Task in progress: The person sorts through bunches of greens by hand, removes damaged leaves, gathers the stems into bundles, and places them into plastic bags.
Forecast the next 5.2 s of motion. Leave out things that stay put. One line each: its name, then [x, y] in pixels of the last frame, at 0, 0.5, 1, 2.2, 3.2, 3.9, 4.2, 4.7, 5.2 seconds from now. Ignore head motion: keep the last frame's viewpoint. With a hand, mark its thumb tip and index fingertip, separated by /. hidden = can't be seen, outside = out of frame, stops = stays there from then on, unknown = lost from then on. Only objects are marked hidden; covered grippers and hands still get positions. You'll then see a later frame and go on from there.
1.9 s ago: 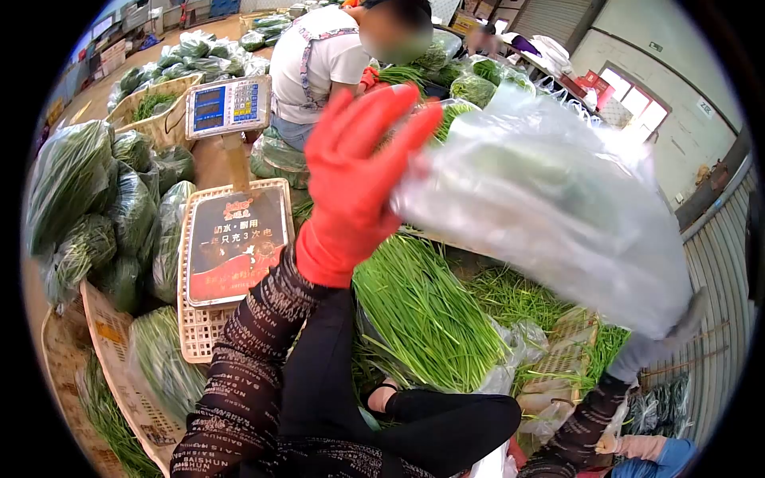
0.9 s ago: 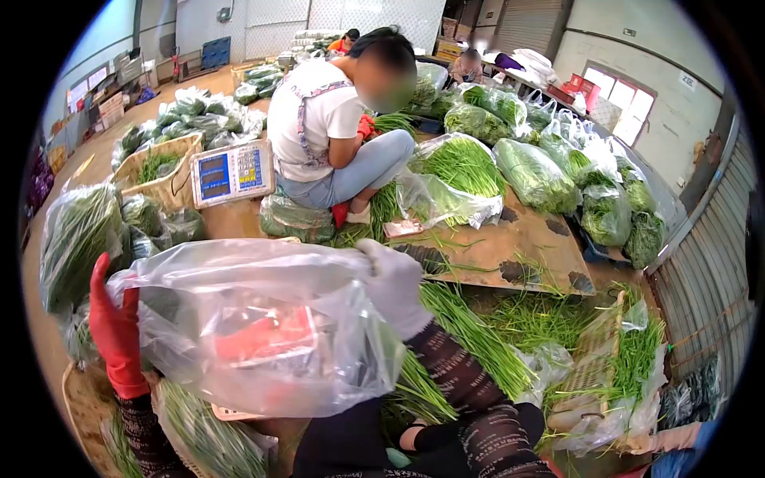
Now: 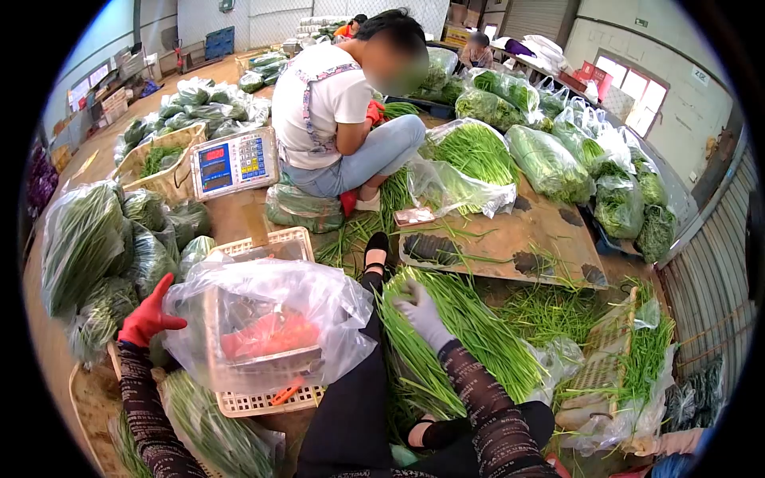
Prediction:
bunch of green chives: hidden hidden [484, 359] [509, 348] [463, 368] [451, 369] [426, 363] [486, 368] [468, 379]
left hand: [179, 329]/[167, 270] [167, 294]/[163, 246] [446, 428]/[451, 425] [439, 414]/[439, 414] [429, 413]/[435, 418] [451, 435]/[454, 429] [432, 418]/[439, 420] [446, 427]/[455, 427] [442, 419]/[459, 427]
right hand: [391, 300]/[407, 280] [520, 342]/[518, 339] [512, 402]/[517, 393] [528, 406]/[527, 400] [466, 425]/[458, 423] [425, 437]/[452, 419] [453, 421]/[459, 413] [456, 405]/[463, 399] [469, 417]/[470, 414]

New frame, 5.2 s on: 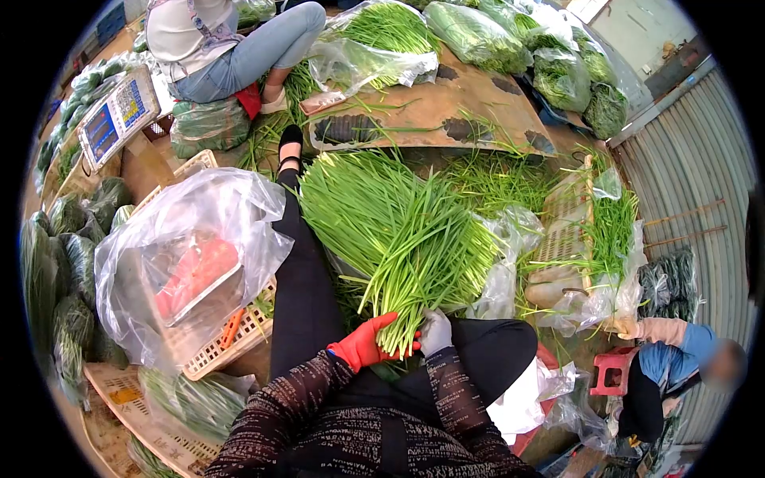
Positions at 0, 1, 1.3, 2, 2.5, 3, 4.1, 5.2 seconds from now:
bunch of green chives: [412, 263] [412, 270] [410, 271] [408, 269] [411, 269] [406, 270] [430, 274] [456, 281]
left hand: [393, 316]/[415, 322] [399, 322]/[409, 327] [398, 321]/[406, 325] [395, 319]/[400, 327] [399, 322]/[404, 332] [380, 311]/[399, 320] [370, 286]/[357, 283] [367, 292]/[367, 292]
right hand: [425, 308]/[425, 304] [411, 316]/[413, 311] [407, 319]/[406, 315] [501, 263]/[491, 254] [410, 301]/[409, 297] [425, 297]/[415, 293] [410, 311]/[400, 310] [458, 313]/[432, 296]

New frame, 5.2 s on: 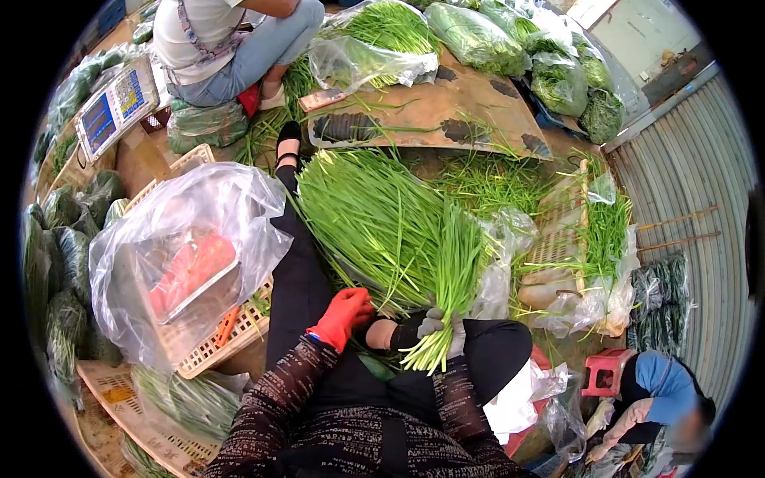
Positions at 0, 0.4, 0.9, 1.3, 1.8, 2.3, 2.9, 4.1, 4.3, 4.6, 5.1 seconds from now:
clear plastic bag: [185, 259] [185, 259] [185, 259] [185, 259] [185, 259] [185, 259] [181, 242] [167, 252] [187, 237] [224, 241] [183, 246]
bunch of green chives: [454, 281] [456, 274] [421, 242] [415, 260] [443, 261] [458, 241] hidden [172, 243] [178, 243] [213, 218] [186, 228]
left hand: [364, 291]/[364, 291] [369, 296]/[368, 288] [362, 293]/[366, 292] [389, 294]/[390, 296] [380, 309]/[387, 309] [339, 319]/[327, 278] [116, 330]/[109, 325] unknown
right hand: [455, 313]/[430, 296] [441, 311]/[429, 296] [395, 279]/[391, 279] [402, 305]/[400, 297] [429, 293]/[421, 289] [456, 270]/[443, 245] [129, 323]/[104, 297] [456, 213]/[454, 207] [465, 249]/[464, 245] [408, 287]/[416, 287] [435, 271]/[426, 271]

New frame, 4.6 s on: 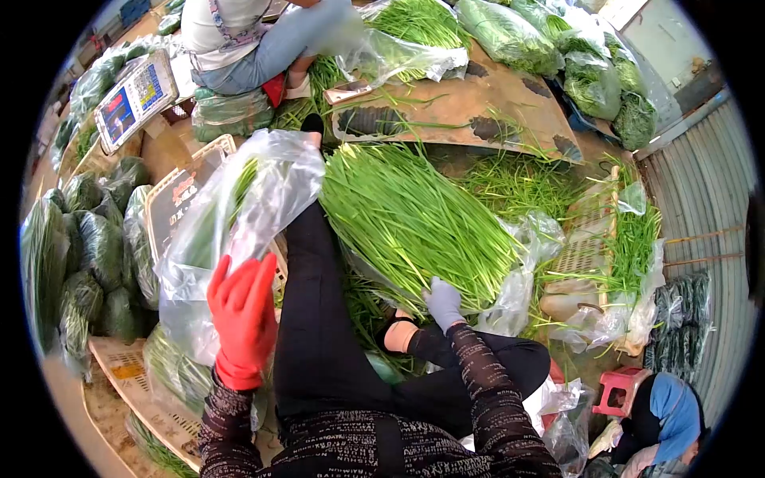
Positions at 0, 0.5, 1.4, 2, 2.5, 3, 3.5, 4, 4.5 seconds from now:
clear plastic bag: [233, 233] [200, 235] [205, 252] stops
bunch of green chives: [227, 209] [204, 217] [201, 233] stops
bunch of green chives: hidden hidden [350, 252] [361, 256] [355, 247] [359, 259] [386, 268] [385, 263] [371, 225]
left hand: [263, 292]/[267, 260] [192, 293]/[189, 249] [393, 313]/[409, 317] [378, 289]/[390, 293] [374, 284]/[388, 291] [374, 288]/[386, 292] [398, 305]/[406, 308] [391, 301]/[391, 304] [367, 282]/[369, 270]
right hand: [424, 289]/[433, 289] [452, 275]/[442, 274] [382, 333]/[390, 326] [472, 291]/[492, 266] [480, 293]/[484, 284] [445, 307]/[434, 302] [462, 311]/[470, 303] [410, 320]/[432, 314] [420, 312]/[437, 304]

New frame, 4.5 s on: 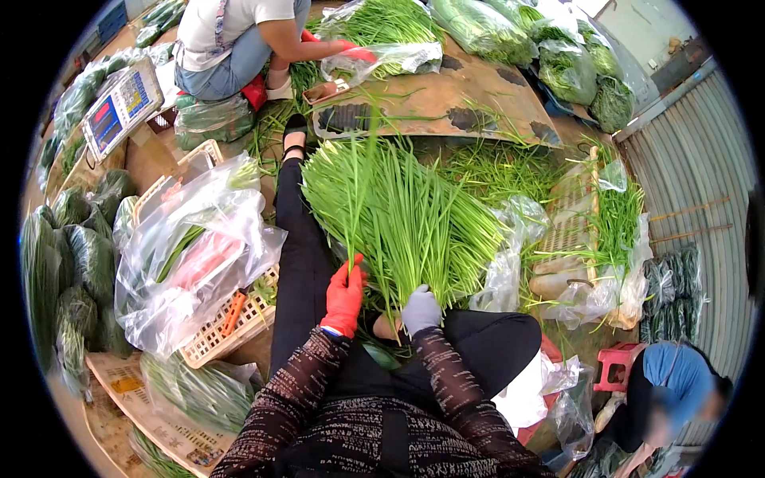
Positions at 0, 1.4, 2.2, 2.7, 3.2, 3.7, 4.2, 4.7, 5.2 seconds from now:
bunch of green chives: [357, 215] [368, 240] [342, 249] [359, 247] [349, 247] [337, 245] [357, 256] [354, 273] [339, 264]
left hand: [358, 271]/[358, 259] [391, 279]/[398, 270] [380, 291]/[378, 292] [392, 294]/[392, 294] [382, 287]/[386, 280] [367, 286]/[375, 274] [380, 303]/[390, 290] [385, 326]/[392, 317] [370, 304]/[380, 294]
right hand: [411, 300]/[428, 290] [386, 321]/[397, 315] [391, 313]/[400, 308] [404, 312]/[405, 303] [396, 313]/[401, 312] [454, 307]/[446, 311] [383, 323]/[386, 322] [379, 350]/[388, 332] [507, 299]/[527, 278]

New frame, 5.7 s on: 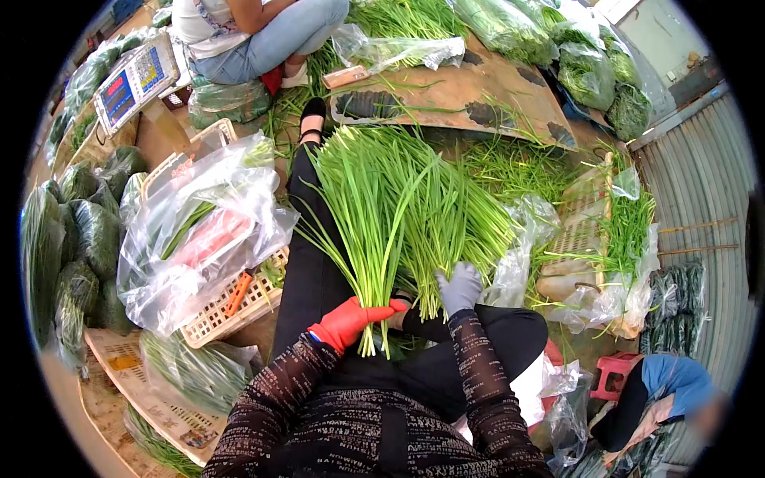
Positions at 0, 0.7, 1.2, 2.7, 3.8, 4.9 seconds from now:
bunch of green chives: [371, 251] [368, 240] [363, 236] [388, 255] [385, 249] [374, 240]
left hand: [392, 314]/[401, 309] [393, 283]/[399, 271] [389, 277]/[395, 265] [403, 310]/[417, 295] [402, 303]/[413, 288] [391, 281]/[399, 265]
right hand: [439, 276]/[458, 268] [437, 284]/[464, 269] [481, 275]/[495, 254] [430, 245]/[441, 216] [419, 307]/[414, 303] [470, 289]/[467, 285]

